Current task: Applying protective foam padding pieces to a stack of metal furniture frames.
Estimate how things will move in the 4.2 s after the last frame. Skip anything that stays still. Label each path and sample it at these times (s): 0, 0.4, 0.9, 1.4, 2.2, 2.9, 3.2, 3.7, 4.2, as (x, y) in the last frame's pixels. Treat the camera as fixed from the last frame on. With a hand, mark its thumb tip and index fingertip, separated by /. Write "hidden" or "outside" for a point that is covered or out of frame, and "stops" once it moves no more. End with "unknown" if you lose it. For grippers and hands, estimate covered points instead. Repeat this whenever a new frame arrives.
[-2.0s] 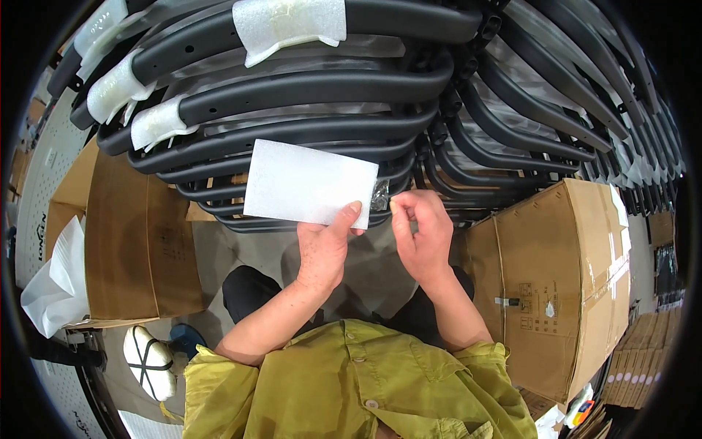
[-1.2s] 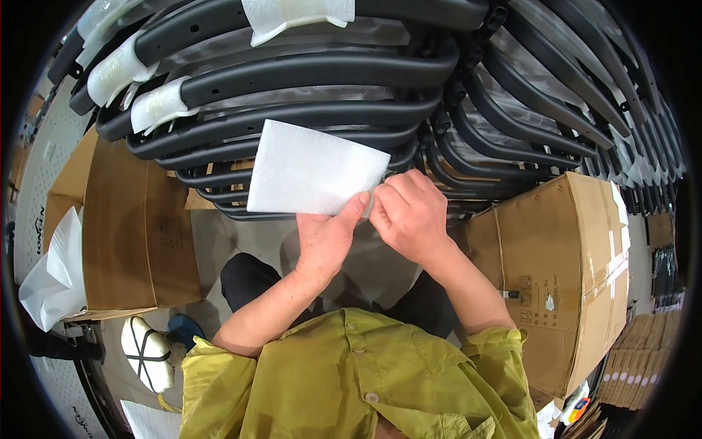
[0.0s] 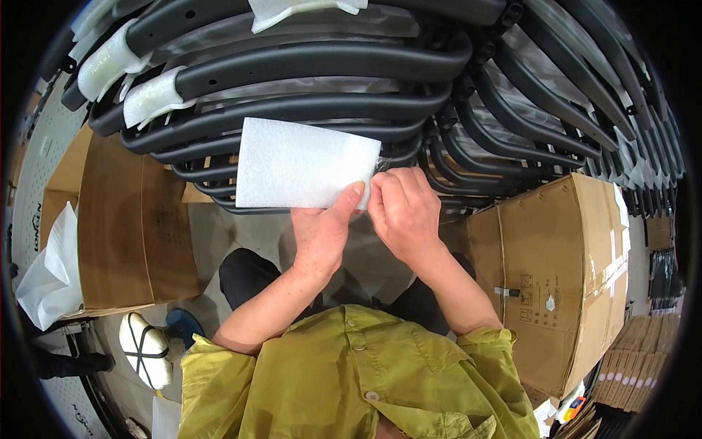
white foam padding sheet: (306, 166) (297, 166) (301, 171) (294, 169) (309, 162) (357, 232) (357, 200) (362, 183) (362, 187)
left hand: (357, 186)/(346, 169) (349, 185)/(342, 170) (352, 193)/(337, 172) (341, 191)/(339, 172) (351, 195)/(356, 186) (346, 229)/(344, 197) (353, 211)/(352, 189) (349, 208)/(359, 177) (349, 207)/(359, 178)
right hand: (378, 190)/(381, 183) (383, 187)/(387, 177) (375, 189)/(376, 186) (387, 184)/(391, 164) (390, 186)/(381, 178) (385, 225)/(382, 206) (390, 206)/(395, 190) (375, 196)/(372, 180) (376, 190)/(371, 181)

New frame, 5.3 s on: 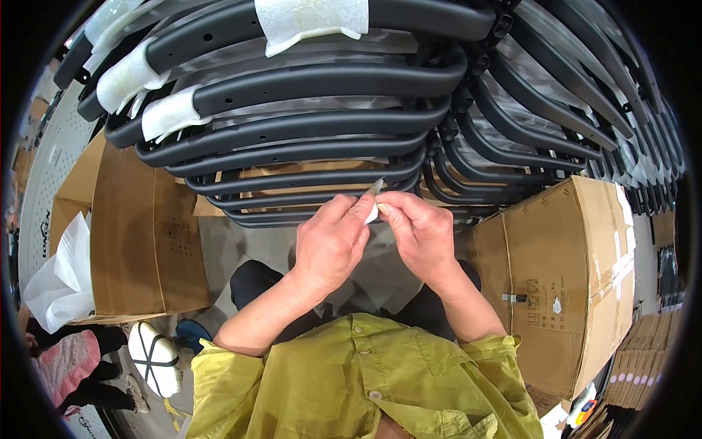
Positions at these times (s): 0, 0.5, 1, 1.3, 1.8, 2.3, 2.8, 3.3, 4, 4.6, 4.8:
white foam padding sheet: (372, 209) (358, 252) (363, 261) (370, 265) (367, 261) (353, 273) (338, 271) (327, 275) (319, 260) (310, 105) (306, 103)
left hand: (362, 225)/(371, 196) (365, 226)/(371, 198) (364, 220)/(368, 208) (364, 221)/(366, 208) (355, 218)/(358, 208) (355, 236)/(359, 226) (346, 246)/(352, 240) (344, 245)/(348, 239) (333, 235)/(336, 214) (282, 61)/(266, 71) (278, 77)/(277, 66)
right hand: (384, 207)/(382, 198) (379, 208)/(384, 204) (373, 205)/(378, 201) (375, 201)/(377, 196) (378, 200)/(374, 193) (387, 203)/(388, 198) (399, 198)/(393, 203) (387, 224)/(386, 225) (369, 245)/(359, 234) (332, 140)/(327, 133) (323, 146)/(318, 142)

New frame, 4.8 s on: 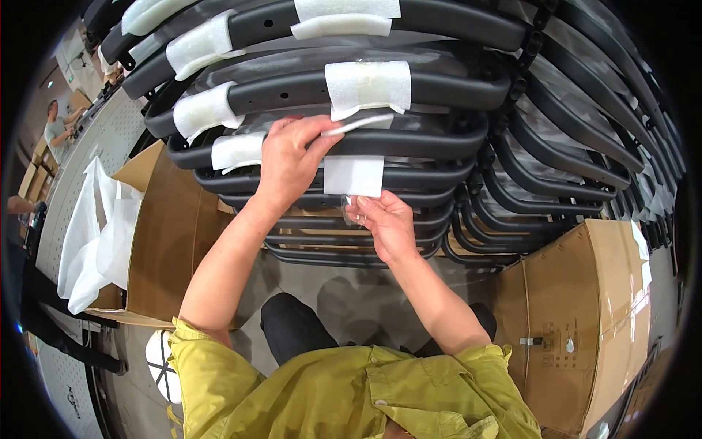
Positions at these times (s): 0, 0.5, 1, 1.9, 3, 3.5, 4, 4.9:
white foam padding sheet: (355, 159) (368, 147) (363, 142) (360, 153) (249, 169) (373, 139) (329, 144) (329, 144)
white foam padding sheet: hidden hidden hidden (659, 254) (637, 269) (610, 213) (325, 248) (243, 219)
left hand: (335, 136)/(333, 125) (353, 168)/(347, 150) (352, 159)/(352, 127) (328, 151)/(323, 136) (239, 144)/(240, 135) (335, 119)/(357, 103) (344, 262)/(342, 250) (281, 165)/(281, 160)
right hand: (366, 196)/(362, 193) (367, 181)/(361, 183) (365, 158)/(359, 176) (512, 224)/(501, 238) (633, 289)/(633, 295) (625, 252)/(625, 239) (366, 255)/(359, 233) (293, 214)/(291, 208)

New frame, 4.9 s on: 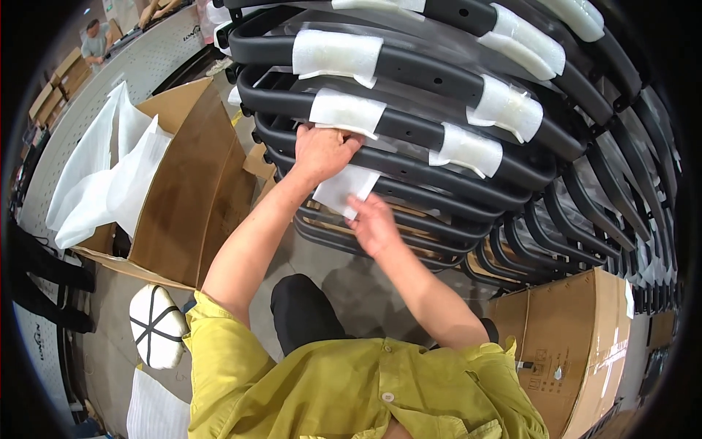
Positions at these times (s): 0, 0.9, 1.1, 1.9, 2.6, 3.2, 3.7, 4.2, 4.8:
white foam padding sheet: (346, 187) (361, 159) (361, 160) (371, 150) hidden hidden hidden (362, 153) (362, 153)
white foam padding sheet: (630, 299) (630, 299) (630, 299) (630, 299) (630, 299) (631, 304) (656, 275) (569, 282) (434, 232)
left hand: (359, 140)/(354, 134) (354, 164)/(360, 139) (354, 165)/(360, 139) (364, 159)/(359, 144) (280, 130)/(272, 135) (231, 138)/(224, 138) (266, 134)/(260, 136) (349, 189)/(367, 173) (414, 216)/(408, 201)
right hand: (353, 193)/(350, 185) (346, 186)/(345, 182) (346, 189)/(341, 197) (434, 191)/(418, 206) (624, 302)/(631, 299) (618, 290)/(616, 289) (640, 277)/(641, 275) (559, 290)/(562, 292) (432, 252)/(428, 237)

